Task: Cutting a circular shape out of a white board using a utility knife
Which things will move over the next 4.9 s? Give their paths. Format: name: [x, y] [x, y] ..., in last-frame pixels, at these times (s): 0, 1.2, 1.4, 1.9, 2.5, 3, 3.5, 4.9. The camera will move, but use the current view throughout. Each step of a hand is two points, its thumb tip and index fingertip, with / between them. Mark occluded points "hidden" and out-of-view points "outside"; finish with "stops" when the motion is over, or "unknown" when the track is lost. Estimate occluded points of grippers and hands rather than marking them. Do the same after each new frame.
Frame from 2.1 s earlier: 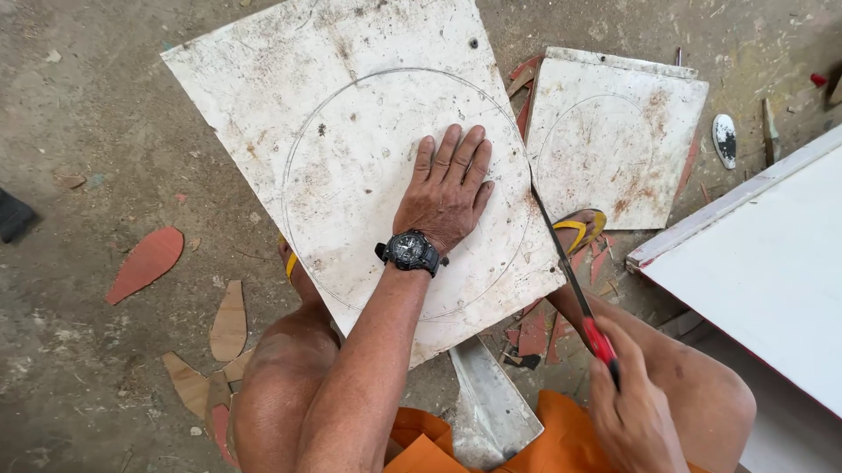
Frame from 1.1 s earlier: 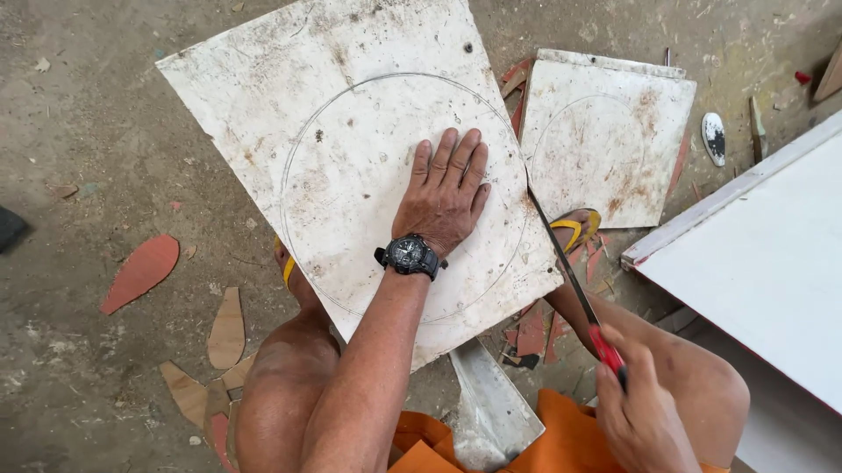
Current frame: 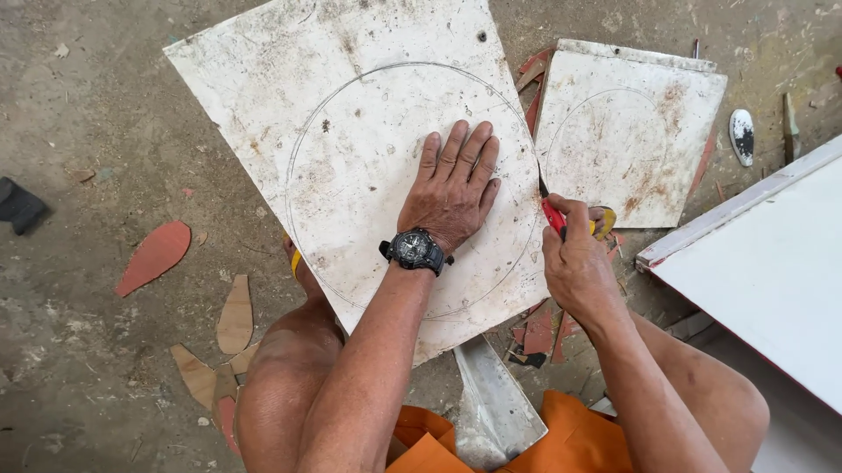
red-handled hand saw: [551, 212] [606, 346] [555, 234] [595, 323] [552, 215] [548, 214] [600, 341] [557, 231]
right hand: [548, 229]/[554, 199] [608, 384]/[619, 345] [545, 257]/[551, 222] [589, 362]/[598, 318] [550, 233]/[551, 202] [545, 233]/[550, 210] [601, 378]/[613, 341] [554, 261]/[556, 227]

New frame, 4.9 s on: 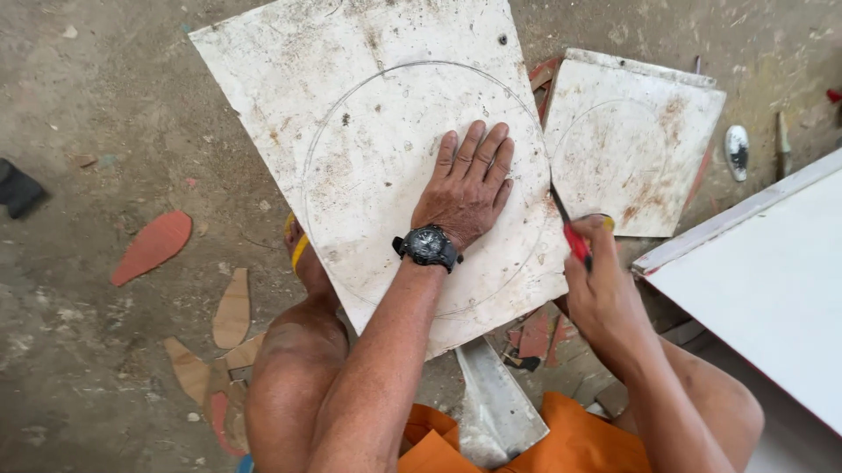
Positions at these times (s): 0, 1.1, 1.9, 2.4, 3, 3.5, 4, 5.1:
red-handled hand saw: [571, 233] [609, 333] [604, 327] [571, 243] [555, 208] [609, 330] [555, 207] [587, 301]
right hand: [568, 261]/[569, 229] [610, 364]/[617, 331] [600, 358]/[608, 321] [566, 268]/[572, 234] [552, 222]/[554, 194] [592, 343]/[600, 305] [554, 228]/[553, 201] [577, 331]/[585, 298]

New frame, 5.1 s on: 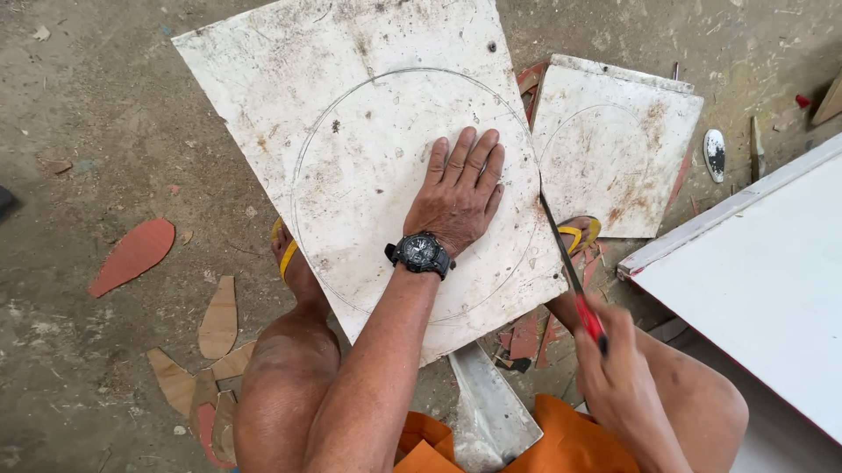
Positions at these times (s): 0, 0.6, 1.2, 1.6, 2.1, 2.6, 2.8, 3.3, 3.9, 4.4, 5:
red-handled hand saw: [583, 305] [547, 213] [549, 219] [580, 296] [548, 213] [603, 339] [577, 282] [576, 284] [545, 212] [578, 289] [595, 320]
right hand: [574, 335]/[581, 302] [545, 229]/[547, 201] [543, 234]/[546, 206] [571, 327]/[578, 288] [546, 228]/[550, 199] [605, 374]/[615, 336] [572, 297]/[581, 282] [573, 302]/[574, 285] [549, 231]/[550, 202] [567, 313]/[576, 282] [596, 345]/[597, 316]

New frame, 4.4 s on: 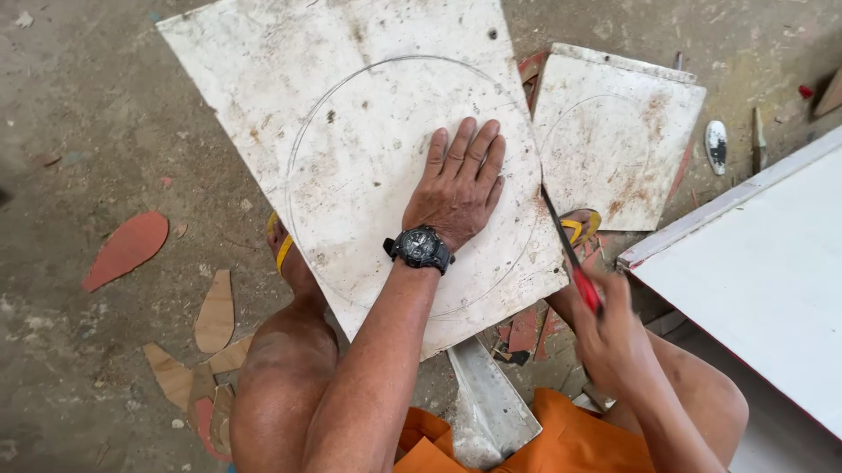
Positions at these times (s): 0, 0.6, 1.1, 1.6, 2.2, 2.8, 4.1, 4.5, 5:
red-handled hand saw: [581, 280] [598, 311] [550, 205] [609, 328] [567, 244] [546, 202] [586, 308] [545, 204] [565, 269]
right hand: [570, 305]/[579, 274] [599, 337]/[600, 308] [545, 225]/[544, 193] [586, 344]/[595, 302] [561, 269]/[562, 232] [542, 221]/[542, 189] [585, 335]/[591, 306] [543, 218]/[539, 195] [562, 286]/[566, 262]

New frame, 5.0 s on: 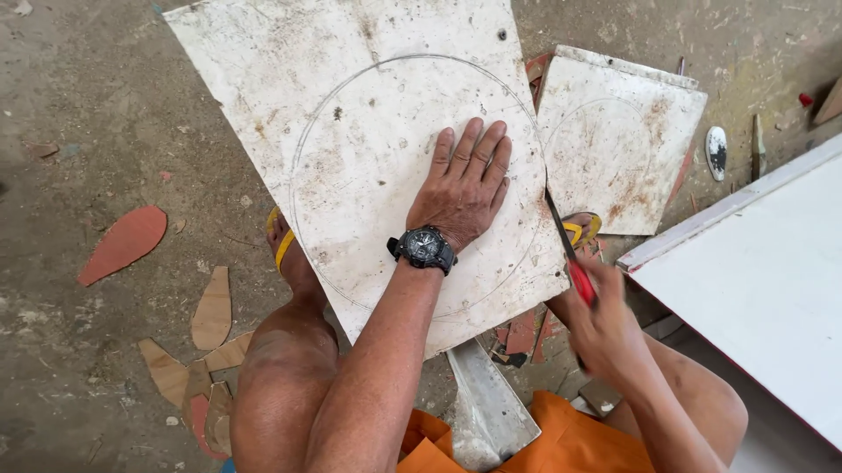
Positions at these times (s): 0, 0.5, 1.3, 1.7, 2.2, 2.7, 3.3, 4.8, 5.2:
red-handled hand saw: [578, 273] [579, 259] [559, 215] [591, 310] [554, 215] [566, 266] [598, 329] [591, 319] [576, 302]
right hand: [574, 291]/[578, 266] [571, 280]/[578, 243] [550, 238]/[553, 200] [588, 331]/[594, 306] [553, 236]/[554, 203] [555, 290]/[562, 251] [598, 360]/[602, 321] [594, 364]/[602, 320] [573, 340]/[583, 295]

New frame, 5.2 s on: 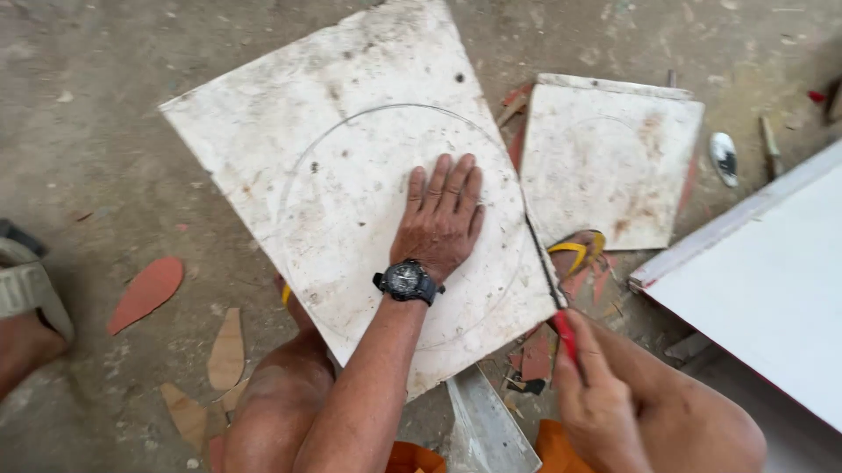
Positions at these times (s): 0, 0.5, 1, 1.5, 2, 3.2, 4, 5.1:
red-handled hand saw: [562, 321] [572, 311] [567, 295] [529, 215] [528, 205] [600, 333] [578, 292] [528, 229]
right hand: [561, 360]/[569, 313] [582, 347]/[575, 303] [574, 336]/[570, 277] [524, 244]/[520, 200] [536, 253]/[529, 212] [615, 382]/[611, 324] [583, 344]/[582, 285] [538, 262]/[532, 222]

